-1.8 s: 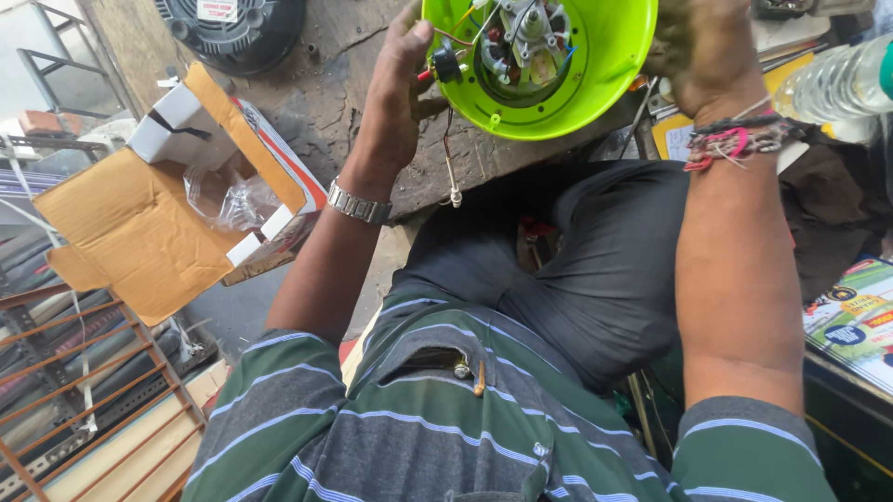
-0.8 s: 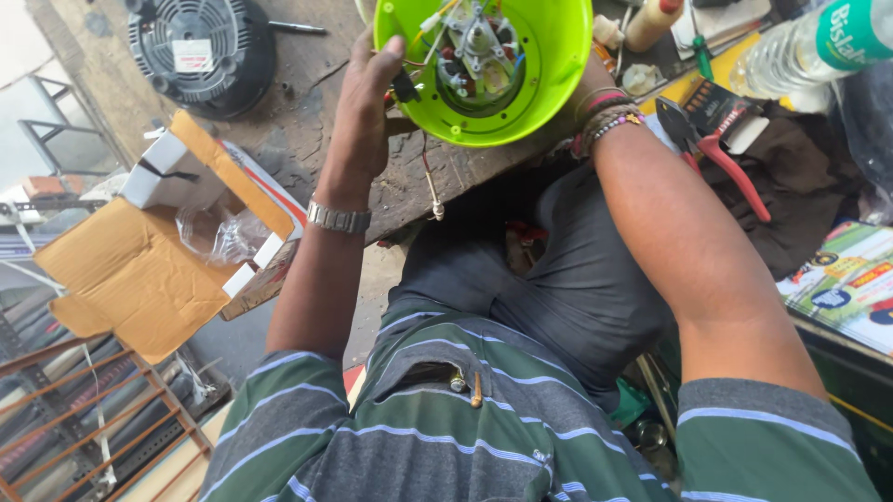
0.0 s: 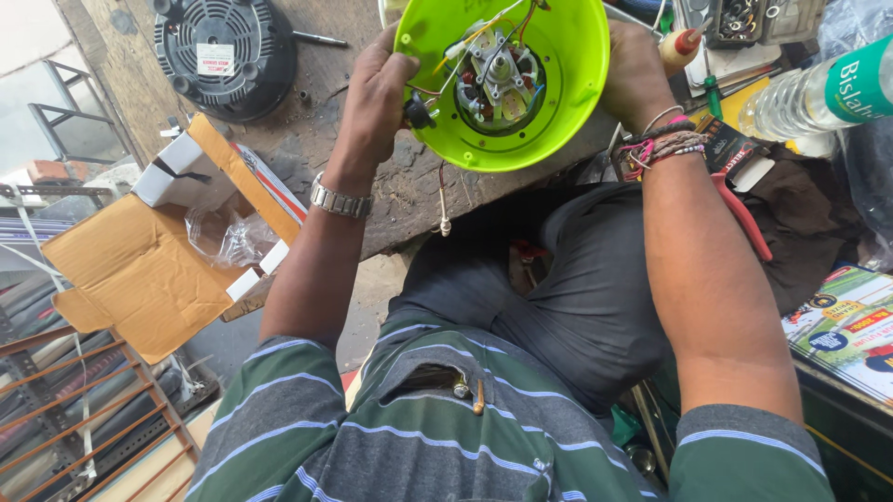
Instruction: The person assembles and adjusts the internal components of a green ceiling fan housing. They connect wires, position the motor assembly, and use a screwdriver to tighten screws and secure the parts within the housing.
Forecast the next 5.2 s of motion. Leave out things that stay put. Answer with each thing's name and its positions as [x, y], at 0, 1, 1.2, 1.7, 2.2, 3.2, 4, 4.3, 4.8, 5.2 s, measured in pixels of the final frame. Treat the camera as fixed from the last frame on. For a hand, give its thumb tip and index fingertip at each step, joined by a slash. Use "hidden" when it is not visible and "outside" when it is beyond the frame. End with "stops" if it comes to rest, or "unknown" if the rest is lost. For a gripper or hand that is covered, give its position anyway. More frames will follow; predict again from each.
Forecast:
green plastic motor housing: [502, 70] [481, 80] [483, 80] [494, 78] [500, 74] [497, 70] [504, 90] [505, 98] [513, 105] [505, 102]
left hand: [410, 60]/[426, 20] [393, 70]/[411, 31] [394, 70]/[412, 31] [402, 62]/[420, 26] [408, 54]/[426, 24] [412, 41]/[433, 36] [414, 56]/[438, 49] [405, 64]/[436, 55] [401, 91]/[430, 84] [400, 81]/[411, 68]
right hand: [572, 56]/[574, 46] [550, 62]/[558, 50] [555, 60]/[556, 47] [576, 38]/[571, 18] [592, 9]/[556, 15] [580, 24]/[542, 33] [588, 37]/[565, 36] [581, 64]/[557, 36] [584, 67]/[558, 46] [581, 59]/[559, 52]

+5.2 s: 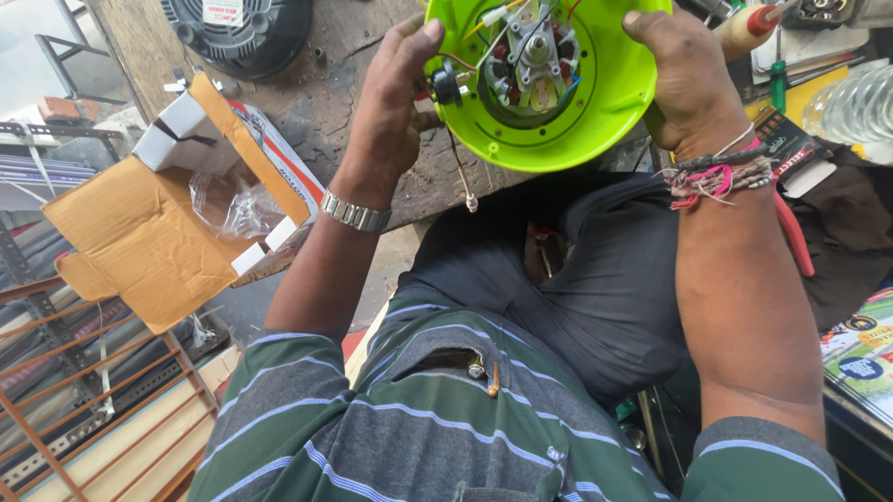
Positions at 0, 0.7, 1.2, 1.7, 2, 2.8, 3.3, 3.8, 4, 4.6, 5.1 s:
left hand: [428, 34]/[440, 20] [428, 16]/[473, 19] [444, 21]/[485, 18] [422, 17]/[464, 4] [418, 95]/[404, 65] [555, 195]/[565, 199] [546, 203]/[554, 203] [514, 169]/[511, 170] [464, 126]/[464, 129] [455, 109]/[456, 91] [463, 111]/[461, 91]
right hand: [636, 17]/[611, 8] [636, 19]/[615, 20] outside [673, 6]/[651, 13] [592, 76]/[601, 64] [564, 200]/[568, 191] [583, 199]/[575, 184] [623, 29]/[619, 34] [594, 29]/[608, 27] [612, 17]/[619, 24] [624, 2]/[619, 17]

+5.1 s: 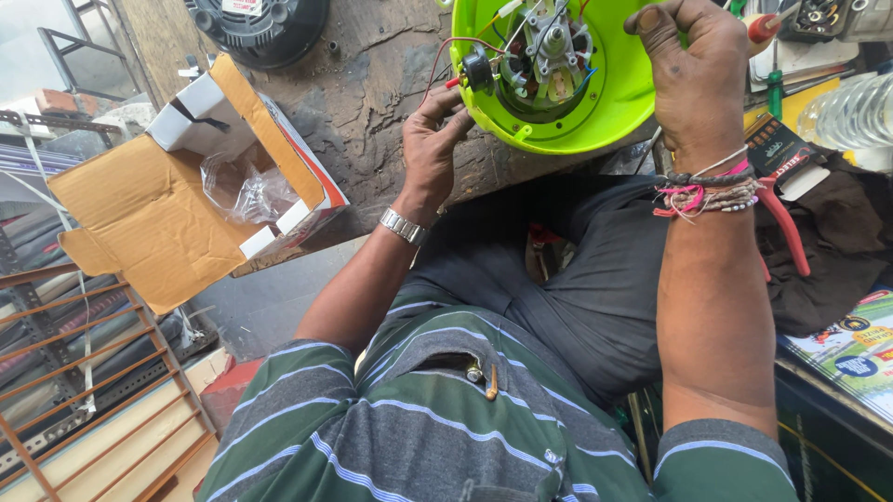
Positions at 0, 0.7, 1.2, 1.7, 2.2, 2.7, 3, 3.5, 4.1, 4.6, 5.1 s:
green plastic motor housing: [561, 56] [563, 57] [563, 56] [565, 58] [552, 65] [553, 66] [552, 65] [568, 54] [560, 43] [551, 39] [533, 49]
left hand: [473, 114]/[472, 95] [484, 108]/[483, 91] [485, 106]/[486, 79] [517, 167]/[510, 96] [517, 126]/[487, 105] [517, 133]/[490, 110] [515, 136]/[490, 113] [515, 149]/[499, 120] [456, 3]/outside [437, 10]/outside [415, 25]/outside
right hand: [640, 14]/[633, 28] [642, 17]/[635, 29] [637, 20]/[636, 23] [684, 59]/[691, 43] [576, 150]/[588, 133] [550, 131]/[573, 130] [543, 135]/[570, 124] [594, 75]/[614, 44] [596, 28]/[603, 17] outside outside

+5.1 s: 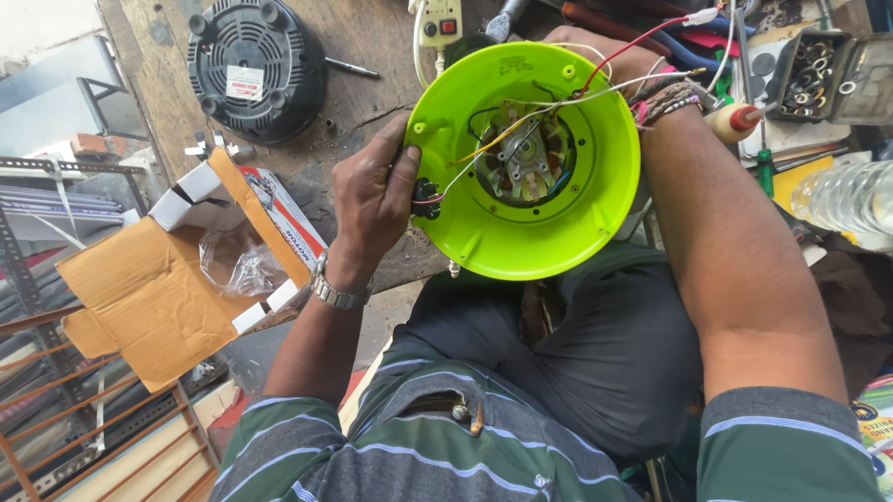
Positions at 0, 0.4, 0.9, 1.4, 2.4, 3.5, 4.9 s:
green plastic motor housing: [523, 160] [522, 164] [522, 157] [528, 153] [538, 148] [543, 146] [540, 165]
left hand: [412, 148]/[411, 109] [411, 150]/[410, 113] [412, 146]/[412, 110] [422, 142]/[425, 110] [428, 136]/[458, 107] [435, 148]/[453, 107] [472, 208]/[453, 127]
right hand: [522, 76]/[509, 79] [512, 77]/[501, 76] [517, 76]/[508, 72] [576, 46]/[572, 45] [633, 112]/[622, 71] [629, 116]/[630, 78] [636, 139]/[612, 108]

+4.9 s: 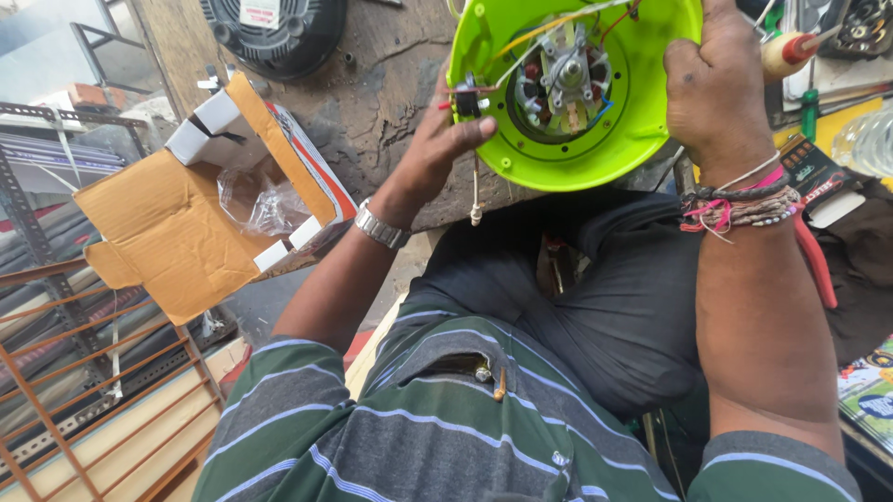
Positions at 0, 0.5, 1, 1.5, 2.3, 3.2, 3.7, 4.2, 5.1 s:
green plastic motor housing: [572, 78] [576, 75] [580, 72] [568, 65] [512, 32] [564, 67] [564, 83] [565, 79] [547, 61]
left hand: [495, 128]/[475, 41] [487, 114]/[478, 32] [571, 200]/[571, 126] [605, 156]/[605, 151] [543, 18]/[530, 3] [583, 175]/[586, 158] [489, 38]/outside [492, 38]/[479, 3] [579, 154]/[577, 151]
right hand: [682, 48]/[658, 10] [674, 45]/[664, 12] [688, 39]/[678, 5] [597, 104]/[589, 103] [565, 87]/[555, 74] [676, 25]/[659, 23] [657, 20]/[658, 25] [660, 15]/[664, 29] [574, 86]/[558, 89]

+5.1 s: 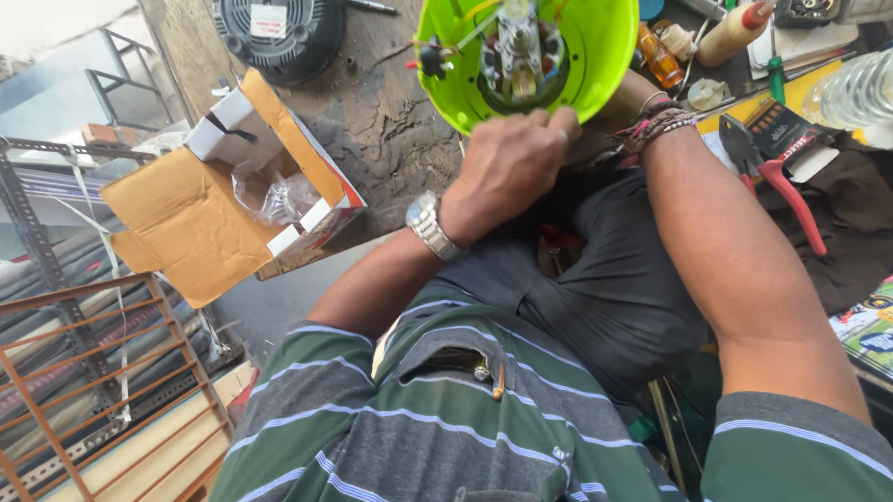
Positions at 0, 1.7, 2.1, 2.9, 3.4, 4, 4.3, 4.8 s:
green plastic motor housing: [526, 50] [505, 122] [505, 130] [513, 94] [534, 67] [516, 76] [511, 80] [507, 78]
green plastic top cover: hidden [508, 79] [514, 97] [575, 24] outside outside stops
left hand: [562, 132]/[559, 130] [439, 52]/[449, 54] [468, 216]/[443, 163] [488, 141]/[429, 74] [530, 124]/[464, 22] [518, 138]/[457, 35] [510, 138]/[452, 37] [507, 136]/[448, 37]
right hand: [555, 75]/[541, 80] [530, 66]/[546, 51] [551, 81]/[564, 65] [601, 72]/[642, 18] [659, 6]/outside [529, 105]/[541, 14] [515, 99]/[512, 14] [524, 101]/[525, 15]

